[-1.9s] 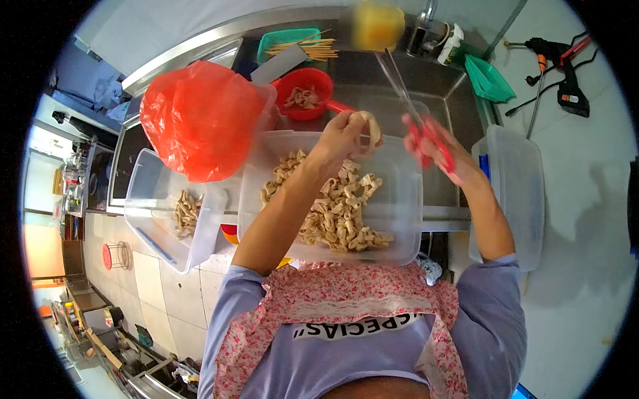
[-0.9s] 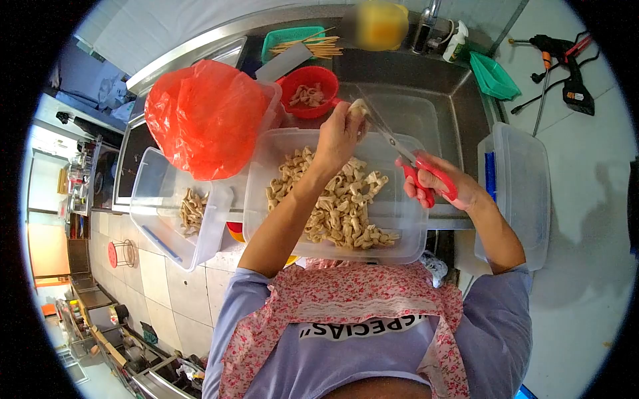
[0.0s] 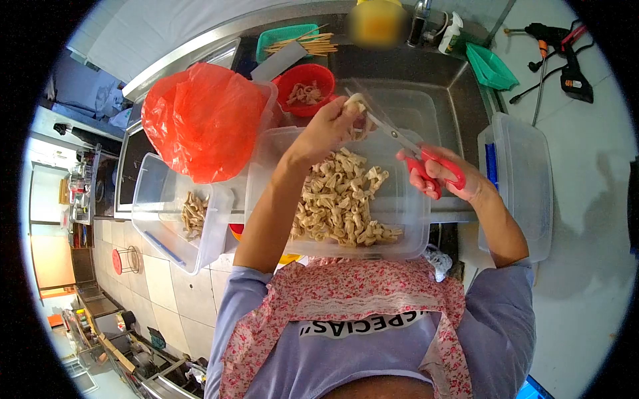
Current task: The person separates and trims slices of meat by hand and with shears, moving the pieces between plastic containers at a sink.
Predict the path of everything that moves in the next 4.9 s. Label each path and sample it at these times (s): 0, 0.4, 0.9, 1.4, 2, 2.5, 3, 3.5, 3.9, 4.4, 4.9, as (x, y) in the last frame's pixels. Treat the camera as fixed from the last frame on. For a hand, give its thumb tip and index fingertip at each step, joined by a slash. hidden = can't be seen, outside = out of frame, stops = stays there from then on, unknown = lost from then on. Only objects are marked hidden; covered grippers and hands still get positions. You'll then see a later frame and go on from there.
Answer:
red-handled kitchen shears: (409, 148) (410, 150) (424, 147) (420, 154) (413, 153) (405, 148) (401, 165) (409, 167) (406, 166) (438, 120) (436, 141)
long pale meat strip: (357, 108) (356, 114) (348, 109) (345, 107) (357, 121) (361, 129) (346, 126) (340, 126) (345, 132) (209, 184) hidden
left hand: (355, 102)/(364, 115) (356, 100)/(367, 115) (333, 86)/(349, 98) (327, 76)/(342, 89) (326, 93)/(342, 96) (352, 108)/(375, 105) (332, 107)/(352, 100) (334, 107)/(347, 97) (342, 117)/(349, 112) (191, 181)/(201, 174) (309, 188)/(311, 181)
right hand: (432, 160)/(402, 160) (419, 173)/(407, 158) (426, 182)/(422, 152) (435, 163)/(421, 157) (428, 172)/(413, 153) (439, 174)/(401, 158) (422, 205)/(403, 158) (421, 190)/(408, 147) (417, 189)/(408, 151) (435, 143)/(441, 120) (410, 157)/(410, 154)

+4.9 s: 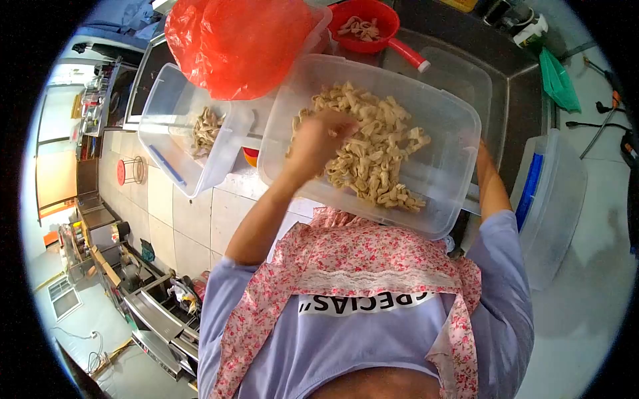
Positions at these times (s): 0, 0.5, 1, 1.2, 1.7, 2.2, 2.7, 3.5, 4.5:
red-handled kitchen shears: (490, 127) (480, 139) (454, 136) (424, 148) (422, 139) (419, 147) (437, 111) (426, 131) (429, 119)
pale folded meat slice: hidden (340, 105) (343, 66) (344, 58) (354, 70) (345, 71) (368, 67) (364, 64) (373, 57)
left hand: (347, 130)/(351, 123) (338, 104)/(345, 107) (315, 53)/(339, 48) (317, 47)/(344, 34) (336, 75)/(355, 67) (333, 68)/(346, 68) (349, 79)/(361, 83) (344, 58)/(357, 73) (370, 66)/(371, 68)
right hand: (454, 130)/(454, 127) (478, 127)/(482, 122) (504, 182)/(440, 140) (474, 187)/(413, 156) (480, 180)/(409, 150) (473, 194)/(410, 155) (504, 158)/(424, 124) (472, 162)/(413, 131) (476, 171)/(420, 128)

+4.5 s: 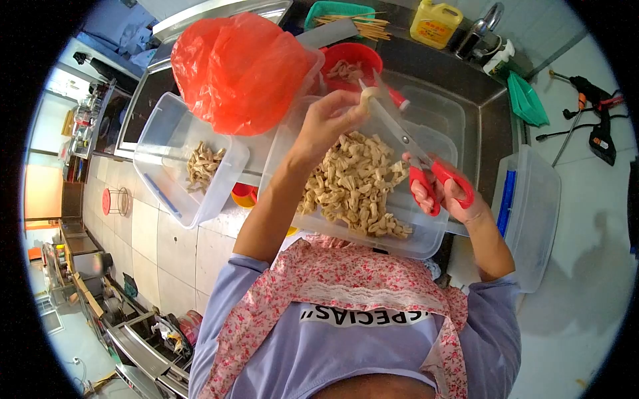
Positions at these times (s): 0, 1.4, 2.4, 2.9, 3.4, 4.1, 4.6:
long pale meat strip: hidden hidden hidden hidden hidden (381, 157) (382, 142)
left hand: (364, 106)/(364, 108) (364, 113)/(372, 122) (248, 152)/(249, 141) (353, 199)/(366, 192) (348, 196)/(352, 188) (371, 150)/(374, 143) (370, 149)/(371, 145)
right hand: (457, 187)/(407, 159) (466, 167)/(416, 154) (439, 164)/(437, 165) (421, 169)/(421, 171) (447, 159)/(445, 161) (387, 154)/(388, 151) (382, 155)/(387, 144)

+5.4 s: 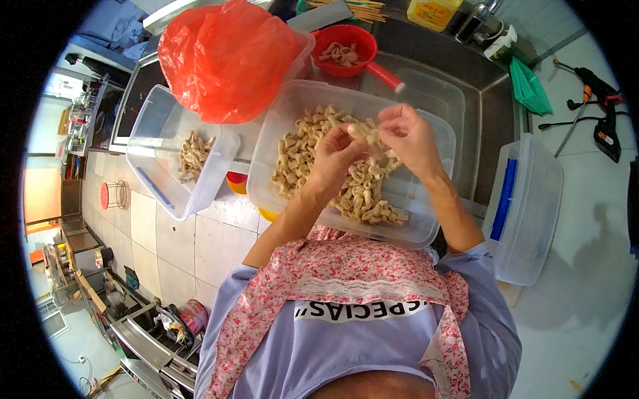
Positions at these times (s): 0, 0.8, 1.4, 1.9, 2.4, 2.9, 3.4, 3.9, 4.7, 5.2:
long pale meat strip: (365, 136) (366, 128) (369, 126) (432, 109) (444, 105) (456, 101) (397, 127) (384, 120) (389, 120) (379, 132)
left hand: (362, 137)/(363, 132) (365, 142)/(363, 138) (357, 132)/(354, 130) (370, 135)/(373, 124) (379, 145)/(381, 141) (381, 134)/(384, 124) (388, 132)/(389, 124) (370, 122)/(369, 114) (364, 115)/(368, 100) (374, 129)/(372, 104)
right hand: (382, 131)/(382, 116) (378, 131)/(377, 120) (387, 122)/(381, 113) (427, 98)/(412, 103) (460, 98)/(455, 118) (448, 100)/(444, 93) (393, 133)/(396, 119) (405, 118)/(400, 114) (407, 120)/(404, 99) (387, 131)/(392, 100)

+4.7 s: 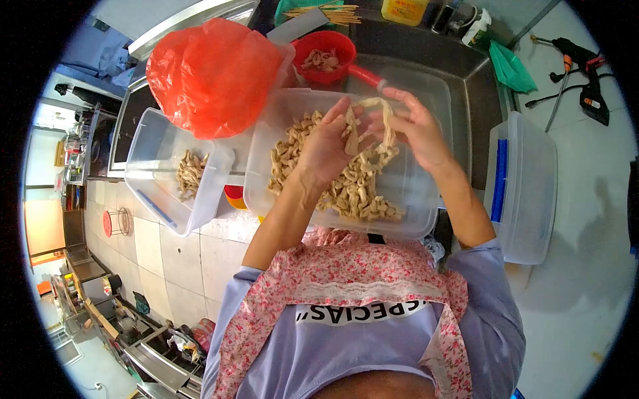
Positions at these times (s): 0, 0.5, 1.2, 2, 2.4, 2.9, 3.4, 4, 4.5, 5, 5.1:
red-handled kitchen shears: hidden hidden hidden hidden (448, 113) (457, 96) (403, 153) (403, 146) (409, 131) (455, 105) (466, 106)
long pale meat strip: (371, 116) (364, 129) (338, 132) (344, 133) (349, 123) (345, 111) (350, 99) (347, 93) (362, 98) (255, 120) (185, 145)
left hand: (346, 114)/(350, 100) (358, 127)/(354, 103) (333, 133)/(337, 134) (341, 137)/(341, 137) (342, 127)/(348, 128) (333, 105)/(349, 108) (337, 93)/(353, 91) (328, 89)/(347, 83) (351, 102)/(366, 104) (243, 126)/(254, 126) (178, 150)/(189, 139)
right hand: (389, 113)/(384, 94) (371, 127)/(373, 97) (428, 138)/(429, 137) (409, 138)/(411, 135) (439, 115)/(442, 112) (474, 109)/(442, 105) (440, 164)/(392, 170) (442, 163)/(392, 164) (450, 152)/(398, 149) (475, 131)/(440, 119) (466, 116)/(455, 116)

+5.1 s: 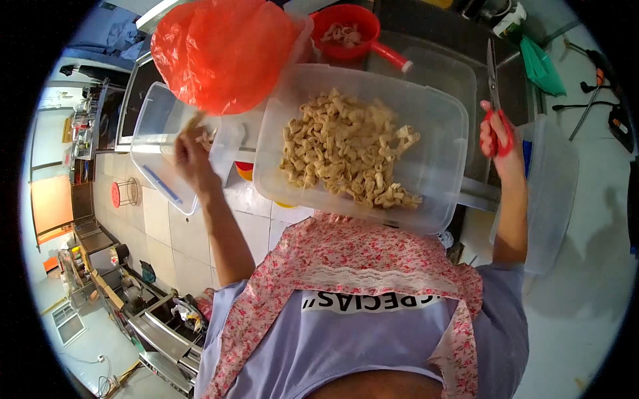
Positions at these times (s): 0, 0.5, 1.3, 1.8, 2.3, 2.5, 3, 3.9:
pale crumpled meat slice: hidden hidden (360, 127) (368, 118) (386, 120) (378, 113) stops
left hand: (184, 129)/(196, 117) (331, 165)/(329, 152) (344, 130)/(349, 117) (356, 127)/(353, 120) (371, 123)/(371, 115) stops
right hand: (495, 113)/(482, 110) (440, 130)/(441, 132) (430, 149)/(434, 149) (456, 113)/(458, 112) (395, 113)/(385, 101) (408, 100)/(404, 85) (387, 120)/(385, 109) (385, 125)/(385, 115)

